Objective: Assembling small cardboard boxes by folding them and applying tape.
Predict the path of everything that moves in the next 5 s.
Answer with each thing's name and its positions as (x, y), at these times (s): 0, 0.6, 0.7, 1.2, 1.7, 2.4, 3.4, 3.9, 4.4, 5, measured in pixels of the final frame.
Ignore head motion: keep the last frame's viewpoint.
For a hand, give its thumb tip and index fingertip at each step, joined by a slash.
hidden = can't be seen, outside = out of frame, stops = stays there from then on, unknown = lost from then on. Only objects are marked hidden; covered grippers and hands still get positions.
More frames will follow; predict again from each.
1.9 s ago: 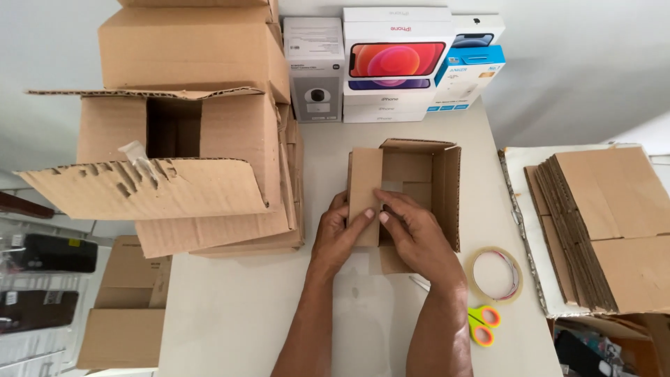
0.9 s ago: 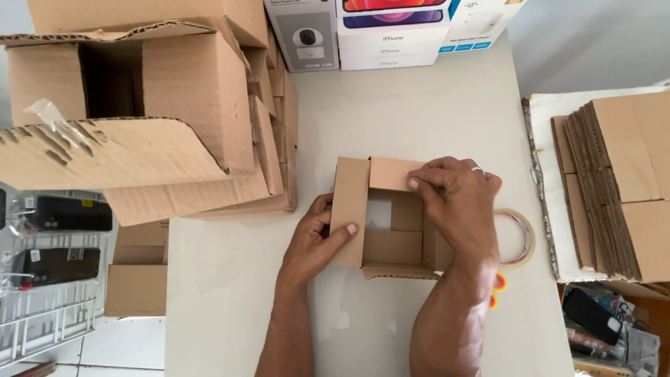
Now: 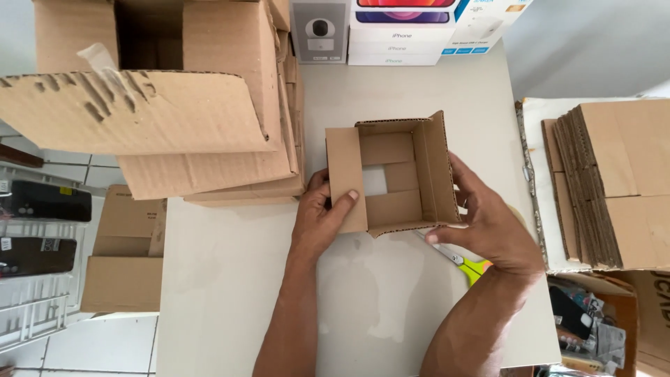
small brown cardboard box: (392, 176) (390, 176) (395, 175) (378, 186) (375, 193) (370, 194) (377, 209) (379, 204) (413, 287) outside
left hand: (358, 194)/(355, 201) (361, 197)/(359, 204) (363, 196)/(361, 198) (339, 202)/(348, 177) (346, 221)/(334, 207) (348, 218)/(341, 200) (360, 238)/(354, 196) (366, 235)/(346, 196) (406, 316)/(379, 262) outside/(349, 327)
right hand: (431, 242)/(452, 153) (423, 203)/(444, 137) (428, 196)/(447, 151) (426, 196)/(426, 173) (417, 221)/(434, 188) (404, 184)/(386, 138) (387, 217)/(380, 216) (384, 213)/(404, 188) (421, 304)/(475, 288) outside

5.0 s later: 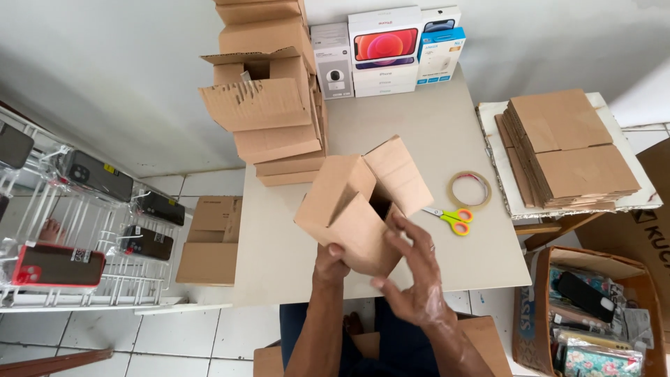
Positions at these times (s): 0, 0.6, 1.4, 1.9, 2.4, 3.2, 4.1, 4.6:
small brown cardboard box: (361, 209) (371, 224) (373, 230) (370, 239) (362, 234) (376, 255) (373, 237) (364, 236)
left hand: (334, 247)/(344, 201) (334, 243)/(356, 213) (342, 235)/(355, 212) (357, 231)/(356, 212) (329, 223)/(341, 208) (350, 234)/(367, 223) (378, 231)/(353, 199) (333, 227)/(338, 217)
right hand: (373, 280)/(388, 232) (404, 266)/(388, 254) (396, 277)/(363, 235) (372, 271)/(359, 205) (347, 280)/(340, 232) (370, 243)/(382, 208) (392, 223)/(394, 210) (420, 221)/(435, 199)

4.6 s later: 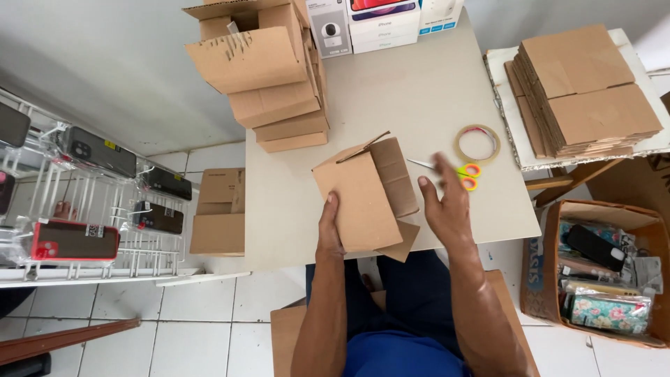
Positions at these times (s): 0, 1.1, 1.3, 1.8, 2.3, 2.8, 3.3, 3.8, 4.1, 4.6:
small brown cardboard box: (366, 198) (368, 195) (365, 186) (368, 175) (365, 183) (370, 186) (367, 186) (371, 198) stops
left hand: (334, 190)/(339, 182) (350, 181)/(347, 175) (353, 174)/(337, 156) (355, 173)/(326, 153) (349, 188)/(347, 161) (371, 211)/(358, 172) (375, 206)/(357, 179) (380, 204)/(362, 180) (377, 201)/(348, 177) (372, 190)/(337, 178)
right hand: (423, 179)/(437, 155) (397, 181)/(400, 169) (409, 191)/(405, 175) (369, 193)/(391, 164) (403, 183)/(382, 168) (415, 187)/(392, 172) (410, 191)/(424, 167) (370, 204)/(403, 158) (379, 188)/(393, 156) (377, 169)/(390, 158)

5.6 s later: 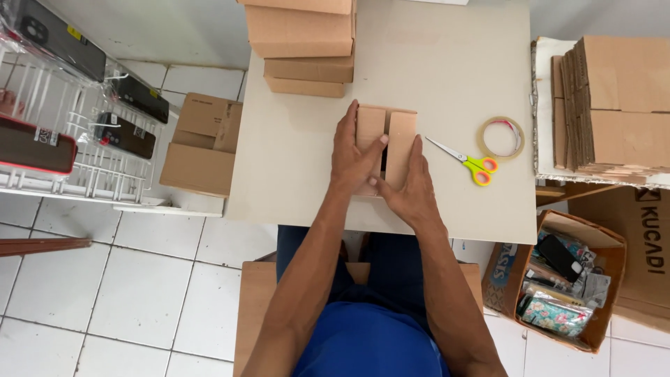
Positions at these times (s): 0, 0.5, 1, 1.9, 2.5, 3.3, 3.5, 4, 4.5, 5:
left hand: (384, 138)/(354, 101) (387, 120)/(361, 102) (385, 138)/(376, 107) (384, 142)/(370, 111) (377, 139)/(369, 107) (369, 133)/(361, 123) (368, 116)/(362, 121) (375, 101)/(362, 88) (382, 114)/(362, 88) (388, 111)/(366, 93)
right hand: (369, 182)/(418, 139) (373, 176)/(417, 149) (388, 166)/(404, 142) (431, 161)/(435, 135) (396, 170)/(427, 141) (408, 169)/(409, 145) (409, 167)/(410, 144) (382, 175)/(386, 152) (374, 175)/(380, 146) (384, 181)/(383, 186)

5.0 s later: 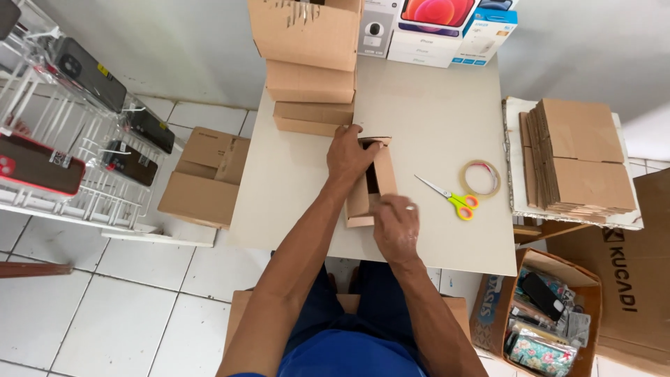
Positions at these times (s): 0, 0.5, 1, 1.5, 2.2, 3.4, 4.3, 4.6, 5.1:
small brown cardboard box: (372, 182) (374, 178) (379, 174) (383, 174) (390, 166) (395, 170) (394, 174) (391, 176) (387, 180)
left hand: (379, 146)/(360, 130) (377, 143)/(356, 122) (384, 147)/(357, 128) (395, 148)/(373, 137) (400, 151)/(374, 113) (378, 143)/(370, 127) (394, 131)/(390, 124) (384, 156)/(387, 135) (392, 153)/(371, 137)
right hand: (375, 207)/(374, 211) (363, 238)/(370, 215) (375, 227)/(362, 215) (380, 229)/(374, 216) (363, 215)/(365, 213) (381, 207)/(379, 201) (383, 222)/(384, 213) (395, 207)/(399, 199) (389, 197)/(414, 183)

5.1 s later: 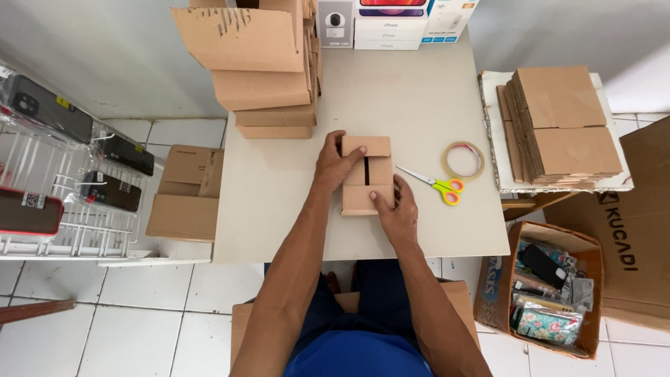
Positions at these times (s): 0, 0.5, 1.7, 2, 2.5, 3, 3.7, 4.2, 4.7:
small brown cardboard box: (366, 176) (364, 192) (352, 190) (352, 190) (352, 186) (354, 181) (356, 184) (364, 182) (363, 186)
left hand: (367, 148)/(345, 133) (361, 167)/(349, 154) (340, 160)/(319, 155) (363, 178)/(323, 149) (336, 168)/(318, 152) (323, 167)/(318, 154) (332, 177)/(327, 160) (366, 155)/(328, 140) (352, 159)/(338, 147)
right hand: (371, 193)/(395, 175) (369, 199)/(391, 182) (360, 238)/(347, 218) (350, 228)/(339, 200) (360, 215)/(365, 186) (379, 223)/(389, 179) (373, 209)/(362, 145) (378, 171)/(399, 144) (369, 197)/(383, 176)

